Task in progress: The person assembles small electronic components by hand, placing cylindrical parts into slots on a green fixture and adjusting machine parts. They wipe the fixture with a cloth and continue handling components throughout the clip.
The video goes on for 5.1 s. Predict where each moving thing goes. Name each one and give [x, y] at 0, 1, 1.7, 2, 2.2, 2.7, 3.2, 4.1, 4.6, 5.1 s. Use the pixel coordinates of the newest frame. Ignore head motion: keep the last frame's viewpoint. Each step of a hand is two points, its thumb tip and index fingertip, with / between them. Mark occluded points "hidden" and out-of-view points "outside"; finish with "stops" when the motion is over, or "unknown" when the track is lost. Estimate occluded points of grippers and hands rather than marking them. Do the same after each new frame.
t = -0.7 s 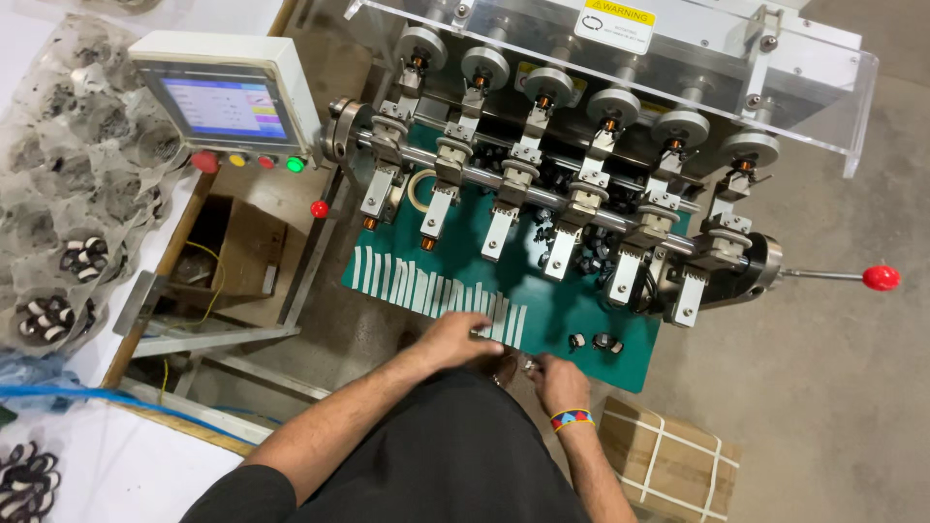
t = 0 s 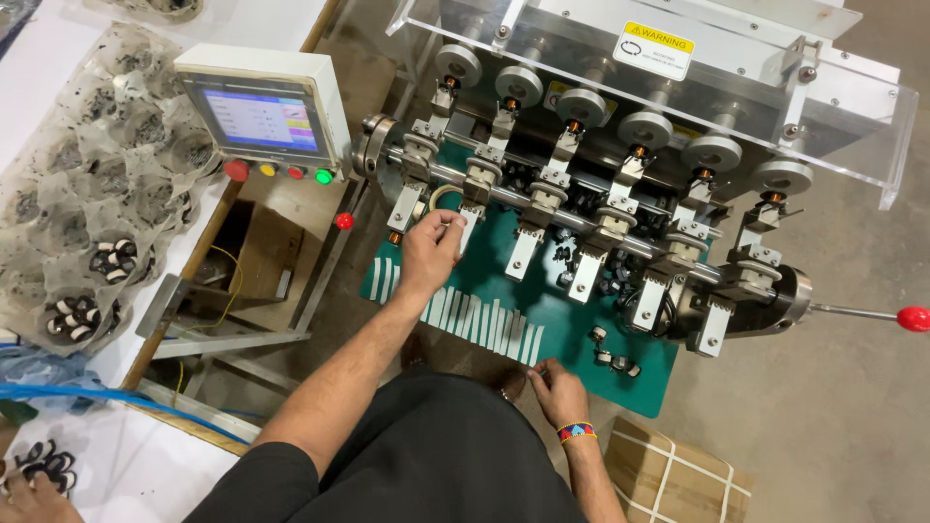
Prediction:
small copper coil on black bobbin: hidden hidden [476, 315] [494, 311] [519, 332] [514, 308] [478, 318] [486, 312] [497, 326] [512, 339]
white tape strip: [536, 344] [536, 344] [536, 344] [536, 344] [536, 344] [536, 344] [536, 344] [498, 337] [506, 331] hidden
left hand: [460, 219]/[458, 217] [431, 320]/[432, 319] [469, 320]/[486, 294] [490, 324]/[501, 301] [508, 340]/[522, 320] [513, 319]/[507, 302] [481, 332]/[479, 299] [482, 324]/[494, 308] [488, 342]/[513, 309] [508, 357]/[521, 311]
right hand: [530, 371]/[538, 370] [471, 264]/[457, 272] [507, 315]/[478, 346] [505, 342]/[510, 346] [544, 320]/[538, 331] [499, 353]/[492, 362] [527, 332]/[528, 331] [496, 348]/[496, 347] [528, 332]/[528, 323] [517, 358]/[522, 335]

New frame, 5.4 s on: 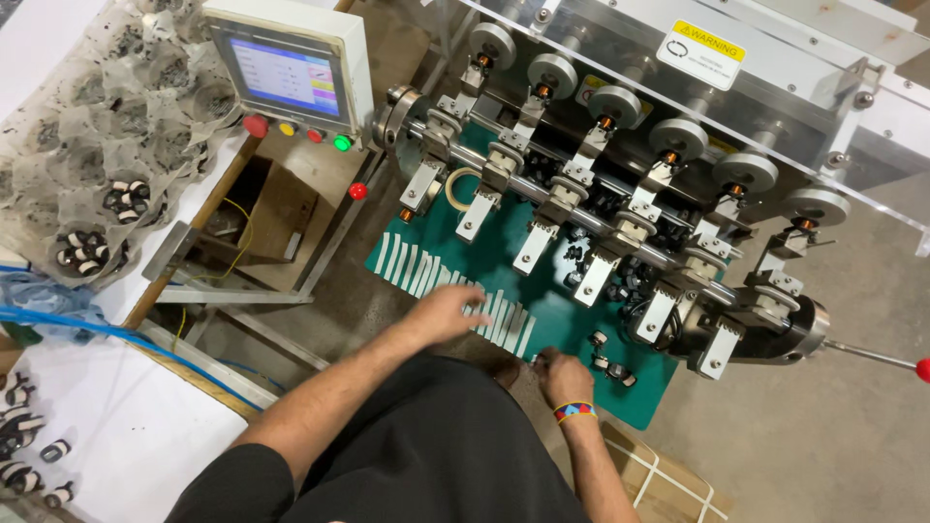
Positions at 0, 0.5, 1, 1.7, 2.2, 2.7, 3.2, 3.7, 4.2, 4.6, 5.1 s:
small copper coil on black bobbin: [539, 360] [577, 354] stops
small copper coil on black bobbin: [405, 214] [405, 214] [401, 238] [417, 283] [476, 325] [520, 319] [477, 320] [479, 309] [472, 304] [454, 314] [477, 342]
white tape strip: [525, 336] [525, 336] [525, 336] [525, 336] [525, 336] [525, 336] [525, 336] [507, 331] [488, 326] [472, 335] [487, 354]
left hand: [486, 316]/[483, 295] [445, 233]/[453, 226] [422, 296]/[432, 290] [425, 296]/[445, 282] [475, 333]/[496, 306] [511, 327]/[508, 306] [477, 334]/[476, 311] [477, 330]/[497, 299] [474, 316]/[486, 304] [452, 314]/[466, 322] [471, 354]/[510, 317]
right hand: [539, 359]/[543, 357] [502, 337]/[507, 326] [427, 221]/[417, 231] [467, 295]/[433, 326] [506, 321]/[507, 319] [488, 345]/[479, 365] [529, 317]/[532, 311] [486, 325]/[498, 304] [488, 344]/[490, 344] [477, 328]/[480, 325] [499, 346]/[501, 343]

